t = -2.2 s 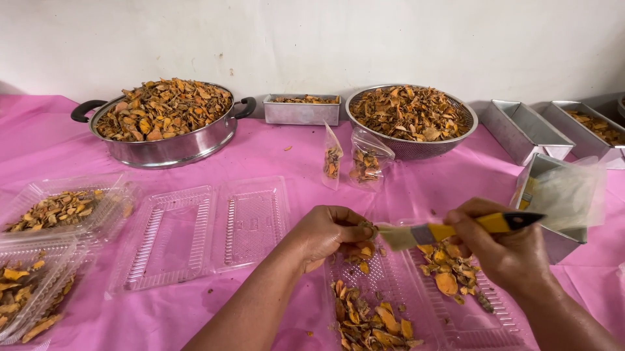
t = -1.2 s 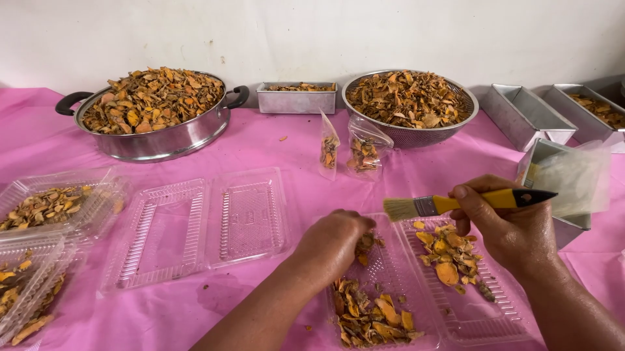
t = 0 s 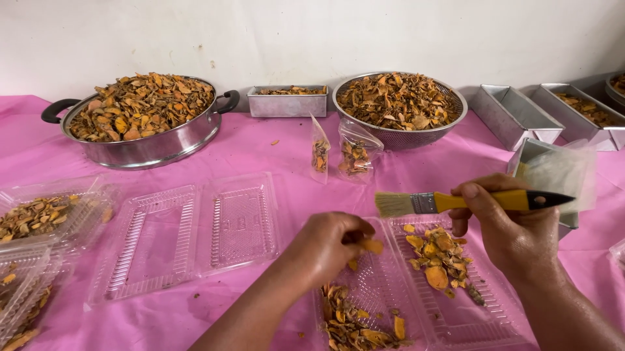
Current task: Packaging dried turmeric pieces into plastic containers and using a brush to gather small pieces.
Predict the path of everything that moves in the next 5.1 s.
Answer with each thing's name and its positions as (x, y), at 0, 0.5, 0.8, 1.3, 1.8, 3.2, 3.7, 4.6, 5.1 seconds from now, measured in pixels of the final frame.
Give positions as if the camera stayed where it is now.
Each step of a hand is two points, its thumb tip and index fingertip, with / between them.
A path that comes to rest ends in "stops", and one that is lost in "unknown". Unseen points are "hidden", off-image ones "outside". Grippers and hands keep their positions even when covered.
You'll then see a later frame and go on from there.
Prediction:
yellow-handled paintbrush: (473, 202) (452, 216) (453, 216) (460, 206) (464, 203) (469, 202) (464, 217) (448, 209) (457, 201)
dried turmeric slice: (369, 246) (363, 231) (353, 216) hidden hidden hidden hidden hidden hidden
pinch of dried turmeric pieces: hidden hidden hidden hidden hidden (387, 293) (363, 231) (352, 211) hidden
left hand: (365, 251)/(374, 241) (355, 235)/(362, 216) (355, 225)/(354, 203) (333, 235)/(357, 220) (401, 345)/(387, 337) (383, 295)/(391, 295) (363, 245)/(364, 232) (355, 214)/(357, 207) (345, 250)/(365, 225)
right hand: (466, 190)/(454, 193) (443, 214)/(433, 217) (442, 214)/(433, 214) (447, 196)/(441, 198) (452, 192)/(447, 197) (460, 190)/(453, 193) (467, 205)/(459, 209) (444, 200)/(435, 204) (448, 189)/(441, 195)

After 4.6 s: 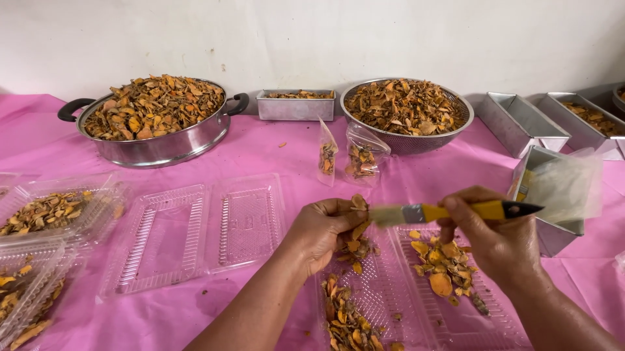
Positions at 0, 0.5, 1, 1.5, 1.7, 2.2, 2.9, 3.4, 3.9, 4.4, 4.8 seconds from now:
yellow-handled paintbrush: (455, 213) (463, 205) (469, 204) (469, 204) (468, 206) (474, 205) (470, 205) (468, 200) (469, 204) (472, 204) (476, 202)
pinch of dried turmeric pieces: hidden hidden hidden hidden hidden (371, 303) (363, 229) (361, 221) hidden hidden hidden
left hand: (363, 216)/(364, 209) (352, 252)/(371, 227) (347, 320)/(380, 318) (355, 337)/(393, 344) (353, 339)/(381, 350) (375, 309)/(384, 309) (364, 225)/(367, 208) (357, 212)/(358, 203) (371, 219)/(368, 205) (368, 232)/(372, 229) (349, 240)/(379, 232)
right hand: (451, 204)/(441, 208) (455, 193)/(448, 199) (461, 191)/(452, 195) (459, 192)/(452, 197) (458, 193)/(451, 199) (464, 191)/(456, 196) (472, 200)/(459, 203) (464, 195)/(449, 200) (463, 191)/(452, 196) (464, 189)/(455, 197) (467, 188)/(458, 195)

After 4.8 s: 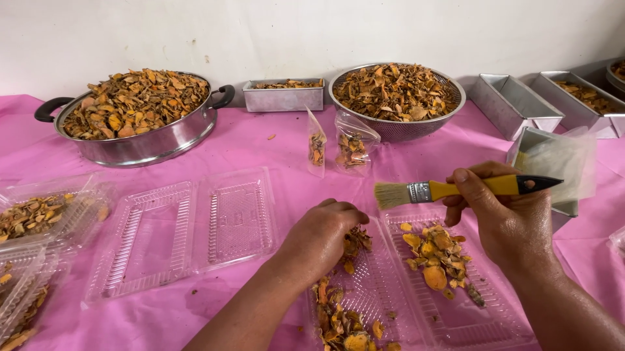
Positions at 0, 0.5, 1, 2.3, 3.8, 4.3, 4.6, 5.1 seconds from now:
yellow-handled paintbrush: (467, 188) (462, 190) (466, 188) (444, 200) hidden hidden hidden (481, 221)
left hand: (340, 233)/(370, 224) (355, 336)/(380, 343) (365, 313)/(402, 322) (356, 220)/(358, 192) (354, 229)/(376, 214) (379, 266)/(386, 259) (356, 324)/(376, 321) (354, 329)/(356, 327)
right hand: (457, 174)/(449, 182) (453, 175)/(445, 183) (457, 172)/(449, 179) (451, 186)/(440, 192) unknown

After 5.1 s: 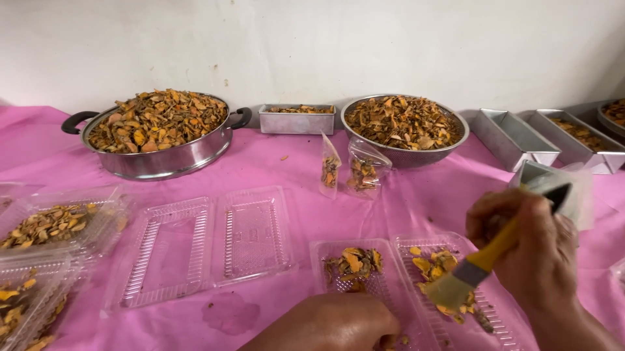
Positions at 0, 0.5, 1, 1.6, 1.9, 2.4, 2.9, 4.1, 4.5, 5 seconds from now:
yellow-handled paintbrush: (496, 251) (475, 226) (456, 228) (467, 224) (471, 225) (468, 228) (479, 220) (484, 224) stops
pinch of dried turmeric pieces: hidden hidden hidden hidden hidden hidden (378, 287) (377, 242) hidden hidden
left hand: (376, 350)/(376, 350) (381, 290)/(391, 288) (359, 226)/(359, 215) (369, 254)/(383, 245) (366, 319)/(382, 320) (346, 341)/outside (385, 283)/(388, 274) (378, 237)/(374, 224) (365, 256)/(390, 243) outside
right hand: (529, 200)/(479, 223) (512, 207)/(474, 206) (470, 227)/(450, 225) (478, 201)/(462, 214) (481, 201)/(464, 214) (477, 205)/(462, 217) (502, 198)/(479, 209) (491, 202)/(473, 215) stops

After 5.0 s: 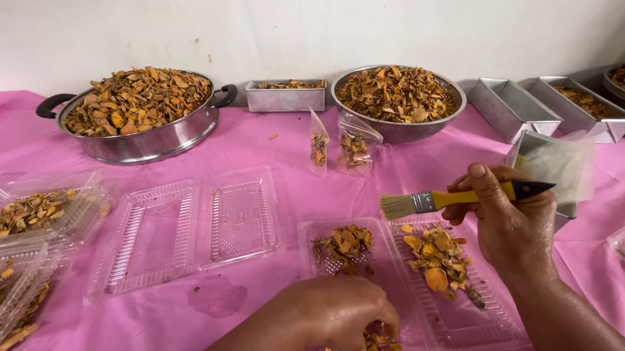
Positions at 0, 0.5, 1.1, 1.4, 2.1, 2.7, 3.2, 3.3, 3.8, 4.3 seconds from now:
yellow-handled paintbrush: (466, 198) (463, 199) (442, 211) (458, 194) (463, 198) (463, 199) (456, 197) (457, 197) (429, 217) (436, 213)
left hand: (358, 348)/(391, 340) (357, 330)/(370, 341) (358, 217)/(361, 206) (364, 223)/(367, 210) (347, 288)/(342, 287) (324, 330)/(335, 330) (315, 315)/(331, 325) (315, 310)/(331, 321) (354, 254)/(355, 234) (348, 240)/(348, 228)
right hand: (473, 168)/(456, 188) (470, 168)/(454, 189) (456, 184)/(442, 199) (473, 174)/(461, 185) (469, 173)/(458, 188) (466, 171)/(447, 189) (461, 170)/(446, 185) (463, 169)/(445, 185) (440, 193)/(421, 207) (447, 191)/(427, 201)

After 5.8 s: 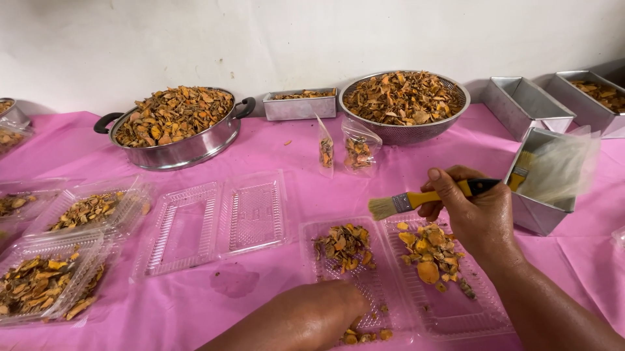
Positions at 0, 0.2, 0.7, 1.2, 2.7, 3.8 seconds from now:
yellow-handled paintbrush: (434, 197) (433, 197) (434, 196) (421, 212) (430, 201) (414, 219)
left hand: (354, 330)/(352, 334) outside/(353, 333) (415, 321)/(473, 291) (343, 250)/(348, 233) (371, 342)/(364, 338) (321, 278)/(337, 286)
right hand: (431, 173)/(423, 189) (431, 174)/(424, 189) (431, 172)/(423, 188) (431, 191)/(417, 203) (426, 179)/(419, 191) (406, 201)/(404, 212)

